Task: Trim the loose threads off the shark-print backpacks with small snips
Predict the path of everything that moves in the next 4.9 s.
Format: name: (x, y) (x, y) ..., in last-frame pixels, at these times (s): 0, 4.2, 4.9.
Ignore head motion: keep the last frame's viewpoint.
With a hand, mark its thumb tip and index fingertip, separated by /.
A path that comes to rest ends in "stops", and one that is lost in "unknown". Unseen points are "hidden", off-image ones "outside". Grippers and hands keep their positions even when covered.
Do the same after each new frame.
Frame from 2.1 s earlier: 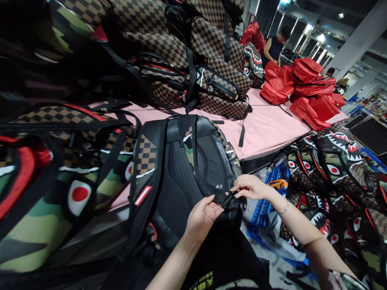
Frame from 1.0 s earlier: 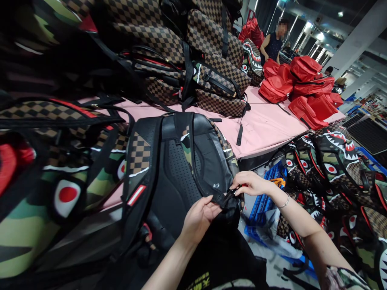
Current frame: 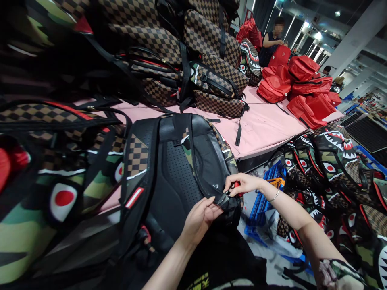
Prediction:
shark-print backpack with black padded back: (178, 184) (189, 176) (186, 186)
small red-handled thread snips: (234, 188) (242, 211) (228, 218)
right hand: (231, 200)/(227, 194) (232, 215)/(234, 206) (218, 226)/(219, 223)

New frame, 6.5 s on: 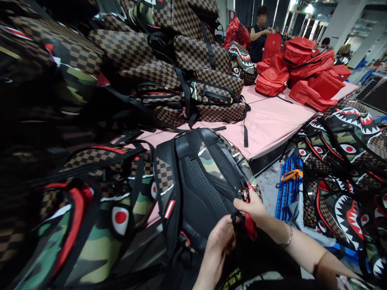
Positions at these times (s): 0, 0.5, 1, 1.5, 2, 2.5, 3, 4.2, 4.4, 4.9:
shark-print backpack with black padded back: (206, 193) (205, 194) (205, 195) (202, 184) (199, 177) (199, 172) (201, 171) (202, 174) stops
small red-handled thread snips: (246, 201) (244, 197) (235, 209) (248, 166) (229, 146) (227, 149) (225, 150) (225, 147) stops
left hand: (234, 225)/(239, 221) (218, 220)/(216, 215) (222, 221)/(221, 217) (197, 202)/(211, 216) (215, 157)/(216, 161) (210, 156)/(212, 158) (210, 152)/(214, 155) (208, 142)/(210, 146) (204, 142)/(207, 140) (213, 145)/(213, 148)
right hand: (231, 203)/(240, 204) (243, 200)/(240, 196) (234, 211)/(232, 210) (240, 168)/(241, 163) (225, 147)/(227, 144) (228, 149)/(228, 149) stops

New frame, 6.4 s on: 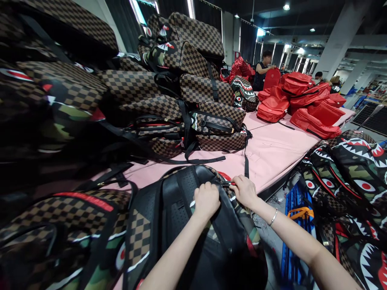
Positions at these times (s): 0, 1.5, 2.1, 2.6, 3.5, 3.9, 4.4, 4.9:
shark-print backpack with black padded back: (196, 234) (190, 226) (189, 229) (186, 242) (190, 235) (191, 237) (191, 238) (189, 246)
small red-handled thread snips: (232, 184) (227, 173) (218, 174) (229, 183) (239, 190) (233, 194) (228, 189) (230, 191)
left hand: (216, 193)/(217, 193) (207, 179)/(209, 179) (207, 179)/(207, 179) (201, 231)/(205, 225) (215, 193)/(217, 196) (217, 202)/(214, 213) (213, 216)/(216, 214) (204, 227)/(209, 225)
right hand: (232, 186)/(232, 184) (228, 175)/(228, 174) (220, 178)/(222, 178) (231, 186)/(230, 185) (239, 192)/(238, 189) (236, 195)/(233, 194) (231, 192)/(228, 190) (232, 191)/(230, 191)

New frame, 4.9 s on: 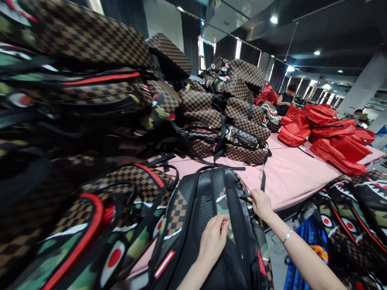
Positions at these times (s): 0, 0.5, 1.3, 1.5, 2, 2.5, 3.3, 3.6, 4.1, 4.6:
shark-print backpack with black padded back: (212, 234) (207, 231) (203, 226) (201, 228) (201, 234) (194, 243) (202, 232) (201, 227) (197, 231) (196, 232)
small red-handled thread snips: (249, 197) (241, 204) (185, 189) (188, 190) (207, 200) (210, 219) (203, 210) (175, 194) (163, 200) (163, 200)
left hand: (226, 222)/(229, 221) (179, 178)/(178, 182) (165, 191)/(168, 191) (164, 193)/(166, 196) (184, 238)/(186, 233) (164, 202)/(162, 193) (158, 197)/(161, 198) (155, 197)/(159, 200) (153, 198)/(156, 200) (154, 198)/(155, 201)
right hand: (251, 198)/(249, 197) (241, 206)/(239, 203) (188, 192)/(186, 190) (191, 191)/(189, 192) (196, 200)/(202, 199) (190, 230)/(191, 223) (192, 214)/(198, 216) (177, 198)/(178, 193) (168, 203)/(168, 200) (167, 202)/(167, 200)

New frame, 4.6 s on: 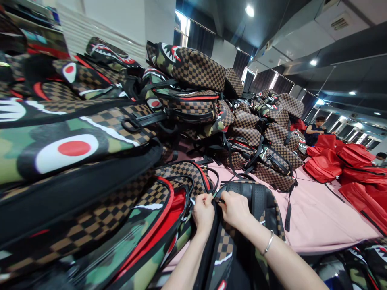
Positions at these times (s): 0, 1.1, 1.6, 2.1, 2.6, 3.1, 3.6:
shark-print backpack with black padded back: (237, 243) (243, 278) stops
small red-handled thread snips: (220, 201) (292, 252) (262, 249) (215, 261) (215, 266) (217, 261) (216, 265)
left hand: (210, 196)/(209, 199) outside outside/(233, 283) outside outside (204, 266)/(206, 265) (202, 269)/(206, 271)
right hand: (222, 204)/(222, 202) (288, 247)/(287, 245) (265, 253)/(262, 245) (225, 272)/(220, 270) (222, 269)/(219, 264) (222, 265)/(223, 262) (220, 268)/(222, 266)

